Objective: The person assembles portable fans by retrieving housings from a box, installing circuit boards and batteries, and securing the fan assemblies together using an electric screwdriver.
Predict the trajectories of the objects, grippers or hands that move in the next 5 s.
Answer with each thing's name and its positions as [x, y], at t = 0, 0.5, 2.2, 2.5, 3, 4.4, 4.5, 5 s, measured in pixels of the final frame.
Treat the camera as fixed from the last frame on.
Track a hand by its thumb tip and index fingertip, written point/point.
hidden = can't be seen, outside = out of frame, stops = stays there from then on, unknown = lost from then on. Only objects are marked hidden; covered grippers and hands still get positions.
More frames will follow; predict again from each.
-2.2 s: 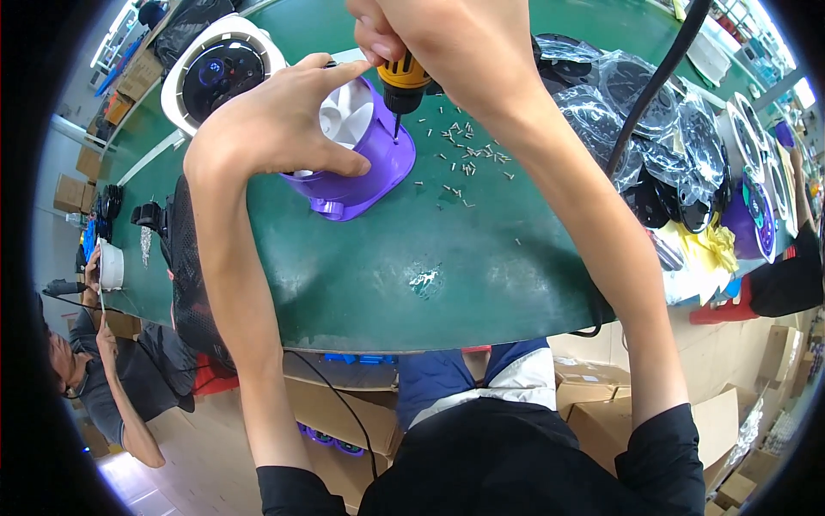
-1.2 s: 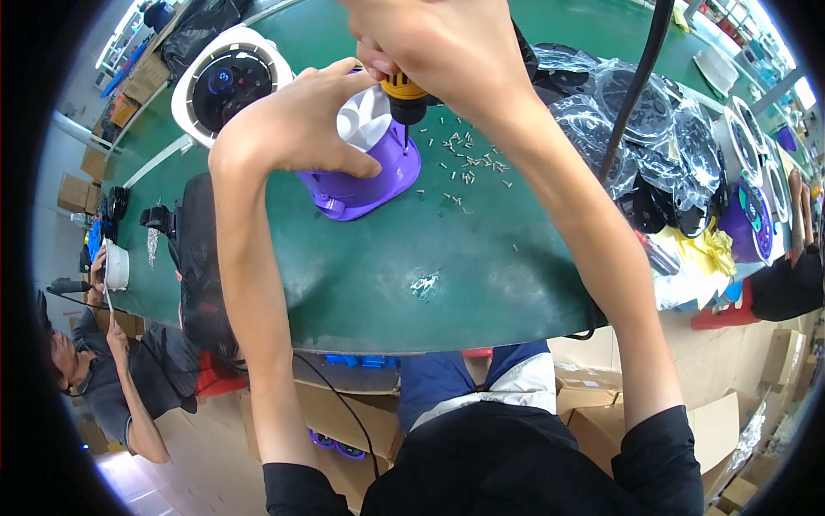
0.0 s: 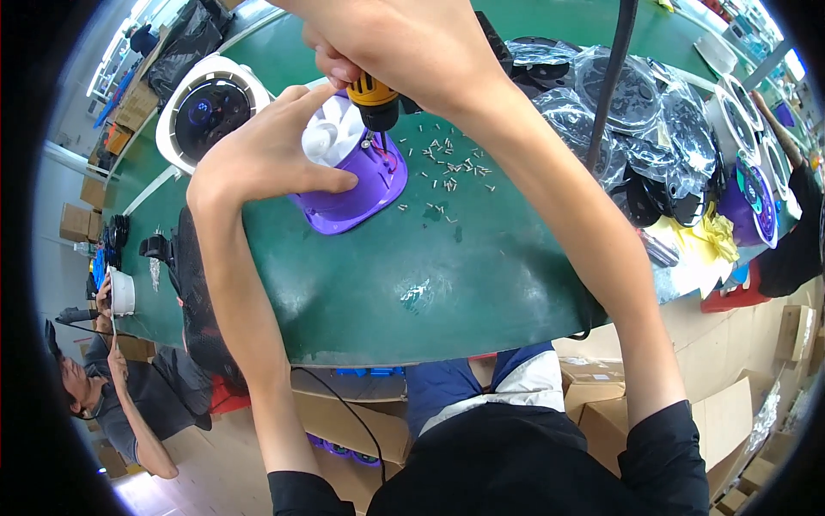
yellow electric screwdriver: [371, 88] [371, 93] outside [415, 13] [425, 22] outside outside outside
purple fan housing: [348, 168] [348, 166] [335, 161] [328, 171] [326, 171] [391, 15] stops
left hand: [347, 185]/[330, 97] [345, 183]/[331, 95] [317, 196]/[346, 90] [296, 207]/[344, 106] [301, 207]/[333, 103] [412, 157]/[395, 124] [443, 154]/[414, 117] [473, 123]/[476, 97]
right hand: outside outside/[264, 6] outside outside outside outside outside outside

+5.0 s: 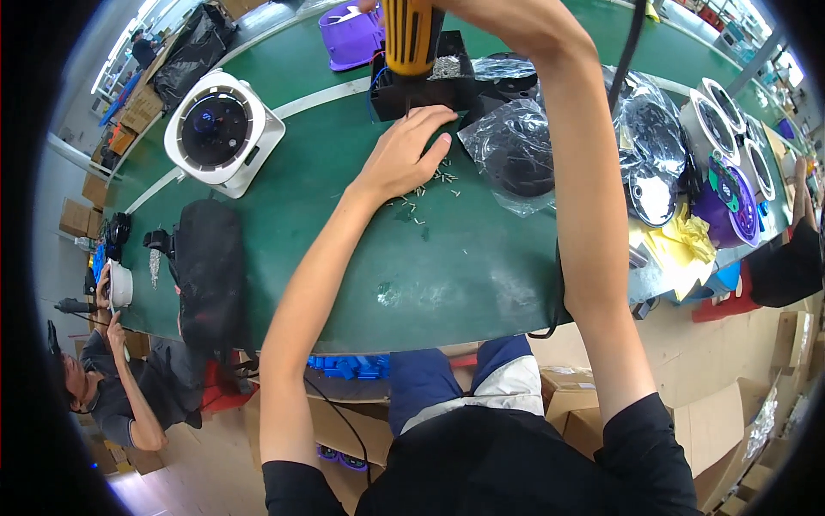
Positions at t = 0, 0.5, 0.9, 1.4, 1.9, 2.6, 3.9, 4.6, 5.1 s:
yellow electric screwdriver: [411, 26] [403, 49] [398, 40] [206, 242] [148, 440] outside stops
purple fan housing: hidden hidden hidden hidden [307, 495] [346, 461] [361, 445] [334, 469] [266, 442]
green circuit board: hidden hidden hidden hidden [306, 494] [346, 461] [360, 447] [331, 469] [248, 445]
left hand: [434, 139]/[438, 115] [445, 141]/[458, 116] [453, 143]/[453, 127] [454, 119]/[461, 119] [416, 158]/[427, 145] [363, 462]/[362, 462] [392, 470]/[393, 468] [326, 478]/[323, 477] [246, 468]/[226, 440]

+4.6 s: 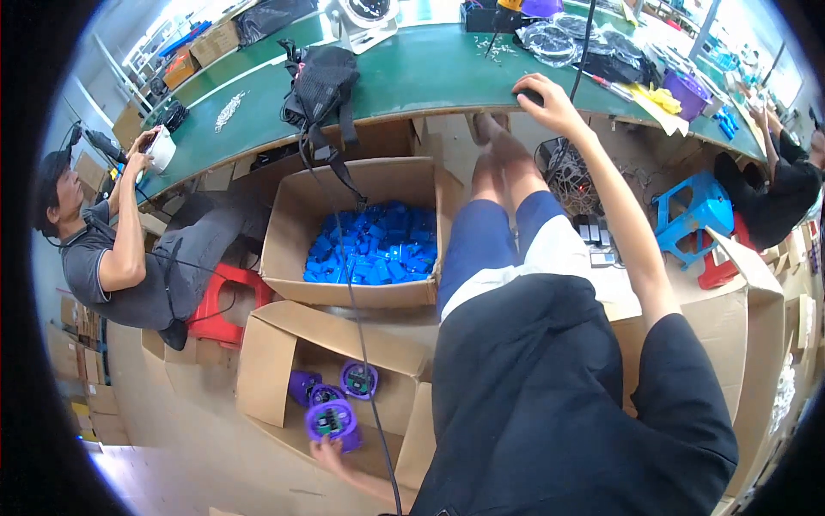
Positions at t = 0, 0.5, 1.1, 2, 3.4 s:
yellow electric screwdriver: [508, 5] [508, 5] [508, 5] [508, 5] outside
purple fan housing: [333, 423] [316, 211] [421, 72] [434, 78] [458, 80]
green circuit board: [330, 422] [290, 209] [411, 63] [422, 69] [453, 75]
left hand: [320, 437]/[316, 437] [259, 264]/[247, 233] [361, 74]/[362, 81] [435, 68]/[433, 40] [427, 55]/[417, 44]
right hand: [518, 99]/[514, 90] [478, 122]/[470, 114] [616, 95]/[612, 92] [594, 96]/[593, 90] outside

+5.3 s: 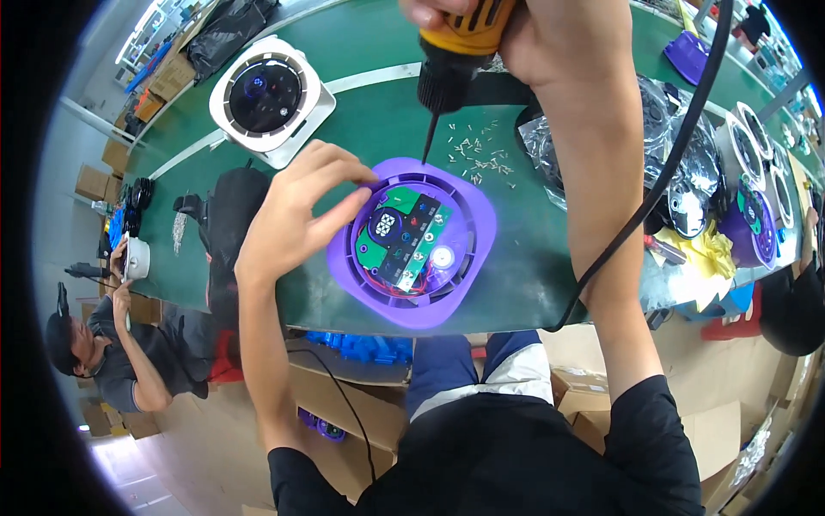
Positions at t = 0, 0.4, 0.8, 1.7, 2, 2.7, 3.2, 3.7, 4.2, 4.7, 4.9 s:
yellow electric screwdriver: [469, 23] [310, 100] [360, 208] [349, 179] [343, 187] [337, 153] [269, 95] [439, 61] [460, 47] [480, 42] [476, 39]
purple fan housing: [412, 243] [415, 277] [418, 269] [421, 263] [424, 260] [404, 239] stops
green circuit board: [401, 235] [405, 270] [409, 259] [406, 258] [410, 252] [399, 250] stops
left hand: [360, 203]/[363, 184] [348, 238]/[349, 228] [374, 245]/[372, 224] [384, 231]/[376, 195] [381, 231]/[376, 201] [355, 280]/[355, 264] [393, 289]/[385, 275] [378, 273]/[375, 258] [381, 191]/[377, 182] [382, 186]/[376, 175] [366, 192]/[366, 176]

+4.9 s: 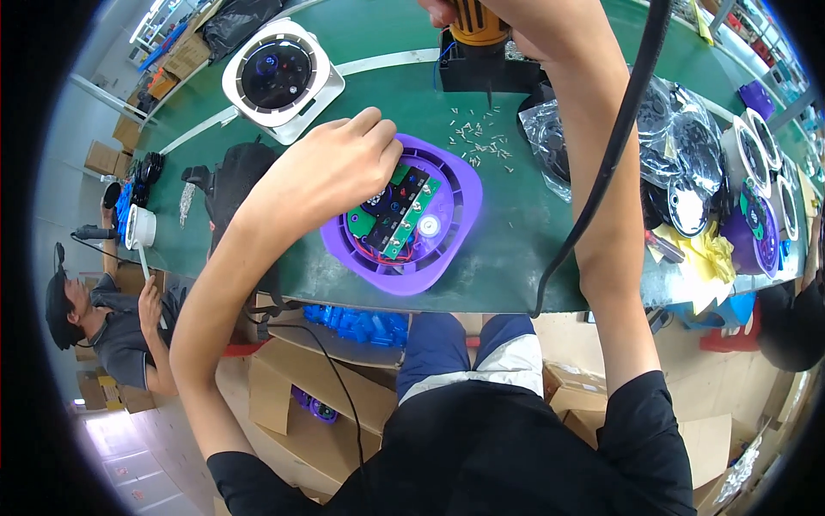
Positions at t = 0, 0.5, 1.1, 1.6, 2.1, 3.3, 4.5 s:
yellow electric screwdriver: [478, 18] [460, 23] [526, 22] [625, 124] stops
purple fan housing: [402, 214] [402, 214] [399, 221] [375, 239] [350, 272] stops
green circuit board: [392, 208] [392, 208] [396, 208] [410, 202] [366, 194] [316, 150] [381, 140]
left hand: [371, 167]/[373, 151] [358, 133]/[368, 109] [388, 255]/[368, 169] [410, 255]/[381, 179] [359, 237]/[336, 182] [304, 177]/[270, 133] [304, 188]/[325, 201]
right hand: outside outside outside [500, 92]/[507, 87] [571, 186]/[586, 155] [313, 197]/[321, 129] [350, 157]/[365, 132]

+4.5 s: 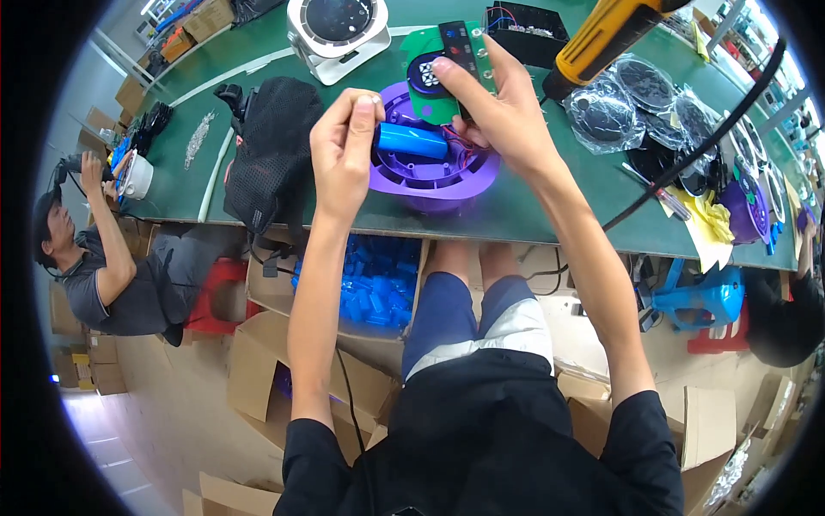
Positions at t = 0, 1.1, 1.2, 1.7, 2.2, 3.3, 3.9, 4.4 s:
yellow electric screwdriver: [608, 32] [608, 32] [608, 32] [608, 32] [608, 32] [604, 60] [528, 51] [507, 43]
purple fan housing: [432, 155] [432, 155] [432, 155] [447, 144] [411, 113] [403, 139] [439, 133] [450, 127]
green circuit board: [446, 70] [414, 123] [421, 124] [427, 129] hidden hidden hidden hidden
left hand: [367, 97]/[379, 118] [409, 307]/[409, 301] [406, 329]/[417, 311] [423, 196]/[433, 143] [340, 108]/[362, 108] [368, 105]/[364, 64] [458, 124]/[443, 62] [450, 88]/[415, 57]
right hand: [432, 64]/[436, 58] [415, 140]/[452, 86] [425, 132]/[467, 63] [500, 208]/[504, 163] [415, 168]/[451, 77] [544, 57]/[578, 23] outside outside

